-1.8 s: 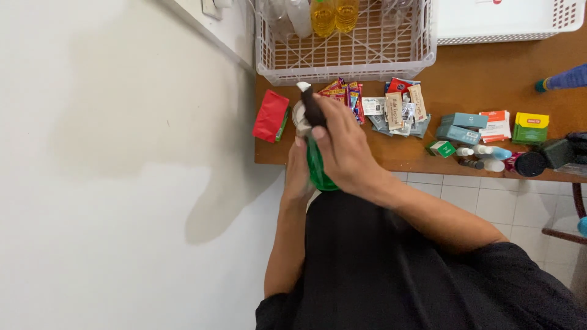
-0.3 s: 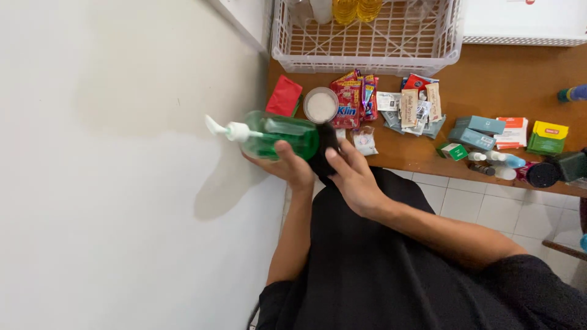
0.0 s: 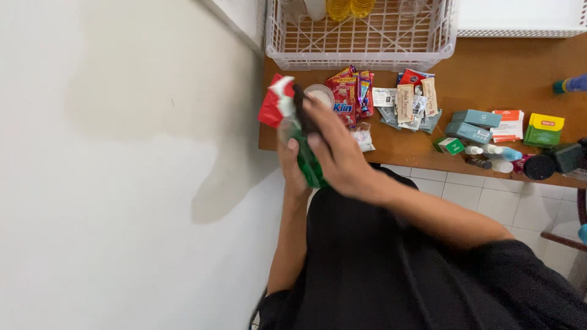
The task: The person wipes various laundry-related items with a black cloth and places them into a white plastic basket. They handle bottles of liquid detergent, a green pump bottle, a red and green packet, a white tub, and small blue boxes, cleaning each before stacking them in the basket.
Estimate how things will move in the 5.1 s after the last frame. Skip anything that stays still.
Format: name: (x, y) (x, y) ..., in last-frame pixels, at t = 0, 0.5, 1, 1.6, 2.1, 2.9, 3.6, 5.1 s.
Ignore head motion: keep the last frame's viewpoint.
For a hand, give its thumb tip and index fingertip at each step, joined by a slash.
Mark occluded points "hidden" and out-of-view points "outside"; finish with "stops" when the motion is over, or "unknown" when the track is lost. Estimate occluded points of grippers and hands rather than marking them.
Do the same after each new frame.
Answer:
green pump bottle: (305, 154) (255, 155) (254, 153) (281, 124) (407, 28) outside outside outside
black cloth: (302, 110) (278, 161) (314, 120) (320, 87) stops
clear pump bottle: (412, 7) (412, 7) (412, 7) (412, 7) (412, 7) (412, 7) outside outside
left hand: (287, 144)/(282, 120) (237, 163)/(262, 138) (250, 155)/(229, 149) (297, 131)/(264, 111) (408, 42)/(379, 13) outside outside (413, 6)/(382, 11)
right hand: (311, 134)/(305, 104) (286, 187)/(277, 170) (311, 126)/(312, 112) (321, 113)/(319, 97) (394, 58)/outside outside outside outside

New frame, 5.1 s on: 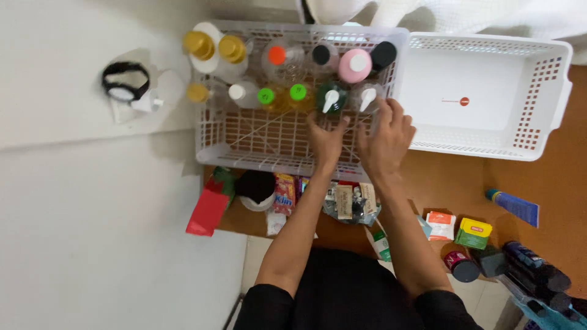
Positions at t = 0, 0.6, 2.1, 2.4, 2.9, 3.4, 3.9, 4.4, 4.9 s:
black cloth: (255, 185) (255, 185) (209, 275) (178, 312) (214, 266) (196, 305) (226, 264) (205, 307) (216, 279)
red and green pouch: (210, 205) (206, 208) (211, 226) (213, 263) (213, 268) (221, 282) (224, 279) (221, 280) (222, 272)
left hand: (346, 118)/(318, 110) (188, 242)/(166, 234) (160, 283)/(169, 273) (180, 309)/(187, 301) outside/(171, 318) (193, 324)/(186, 315) (187, 322)/(189, 311) (200, 320)/(200, 303) (200, 319)/(196, 300)
right hand: (362, 122)/(381, 98) (237, 228)/(233, 219) (211, 302)/(195, 298) outside (216, 291)/(195, 285) (189, 328)/(179, 317) (226, 290)/(218, 276) outside/(189, 325) (220, 299)/(209, 292)

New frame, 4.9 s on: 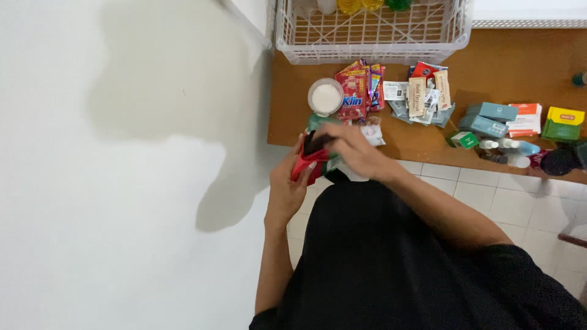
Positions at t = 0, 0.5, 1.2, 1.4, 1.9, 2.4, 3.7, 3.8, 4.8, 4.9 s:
black cloth: (317, 143) (323, 137) (327, 146) (328, 145) (336, 113) (338, 103) (328, 131) (332, 135) (313, 126) (318, 112)
red and green pouch: (313, 159) (306, 133) (309, 118) (305, 116) (319, 127) (305, 138) (326, 163) (319, 159) (340, 120) (327, 128)
left hand: (311, 164)/(307, 144) (277, 135)/(290, 124) (275, 127)/(291, 114) (277, 129)/(286, 114) (297, 137)/(312, 130) (279, 142)/(295, 133) (315, 156)/(306, 162) (316, 153)/(308, 157) (289, 122)/(313, 117) (282, 127)/(304, 114)
right hand: (329, 148)/(317, 143) (342, 153)/(327, 132) (343, 151)/(332, 140) (341, 152)/(327, 133) (346, 119)/(337, 99) (342, 129)/(327, 104) (331, 137)/(323, 127) (326, 151)/(320, 132) (322, 155)/(305, 128) (324, 147)/(311, 118)

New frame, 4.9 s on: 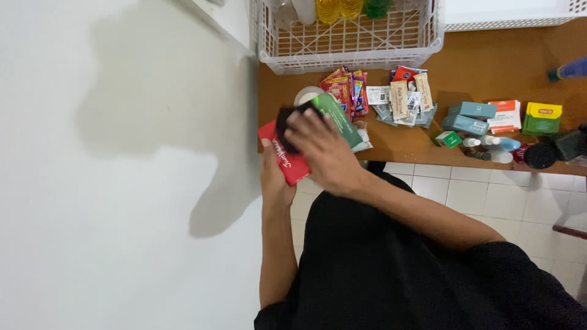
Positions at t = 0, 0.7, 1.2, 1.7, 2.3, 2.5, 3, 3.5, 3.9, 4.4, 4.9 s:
black cloth: (295, 126) (314, 114) (317, 97) (318, 125) (341, 125) (333, 109) (333, 120) (330, 126) (321, 152) (344, 95) (299, 129)
red and green pouch: (307, 139) (295, 131) (307, 134) (311, 141) (313, 139) (312, 139) (303, 130) (294, 132) (280, 128) (289, 135) (298, 151)
left hand: (262, 142)/(284, 127) (284, 136)/(285, 121) (325, 156)/(318, 145) (313, 163)/(311, 164) (304, 165)/(299, 149) (307, 153)/(298, 140) (305, 146)/(298, 139) (290, 145)/(282, 137) (261, 143)/(268, 132) (282, 152)/(278, 134) (293, 148)/(292, 144)
right hand: (304, 159)/(288, 132) (314, 140)/(310, 115) (323, 108)/(317, 102) (329, 136)/(329, 129) (338, 107)/(326, 104) (336, 112)/(328, 106) (335, 112)/(324, 108) (330, 117)/(319, 120) (311, 145)/(307, 155) (341, 104)/(331, 96) (310, 138)/(306, 128)

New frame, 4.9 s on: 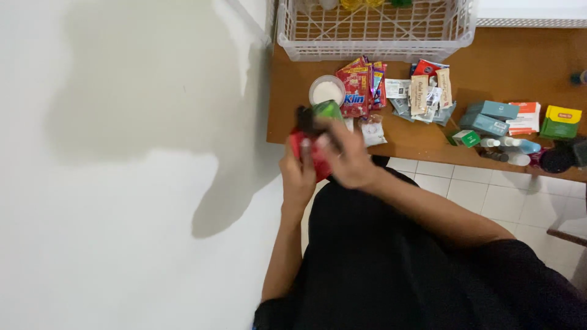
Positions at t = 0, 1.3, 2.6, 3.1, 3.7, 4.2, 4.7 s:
black cloth: (310, 123) (275, 145) (324, 98) (334, 95) stops
red and green pouch: (316, 145) (305, 119) (287, 126) (353, 59) (333, 26) (328, 34) (321, 34)
left hand: (312, 142)/(310, 138) (266, 145)/(272, 132) (253, 127)/(267, 133) (324, 34)/(325, 32) (302, 40)/(295, 33) (328, 35)/(310, 30) (327, 30)/(308, 29)
right hand: (329, 132)/(324, 122) (296, 164)/(271, 137) (327, 100)/(325, 87) (370, 31)/(379, 28) outside (343, 5)/(347, 3) (340, 9)/(342, 4)

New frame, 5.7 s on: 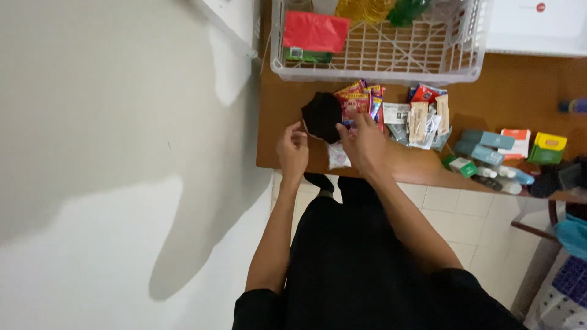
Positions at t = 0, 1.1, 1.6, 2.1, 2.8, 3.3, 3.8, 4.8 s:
black cloth: (322, 116) (319, 114) (333, 145) (382, 199) (419, 212) (425, 216) (404, 220) (415, 190)
round white tub: (314, 134) (310, 131) (322, 165) (358, 185) (423, 179) (402, 208) (408, 193) (383, 212)
left hand: (303, 134)/(301, 125) (309, 133)/(303, 135) (313, 156)/(322, 148) (333, 166)/(362, 163) (390, 173)/(414, 167) (372, 193)/(402, 182) (368, 200)/(390, 183) (368, 215)/(378, 185)
right hand: (339, 126)/(346, 113) (325, 122)/(342, 112) (334, 175)/(335, 158) (393, 201)/(395, 190) (433, 220)/(440, 199) (430, 239)/(426, 223) (411, 237)/(419, 216) (434, 211)/(418, 188)

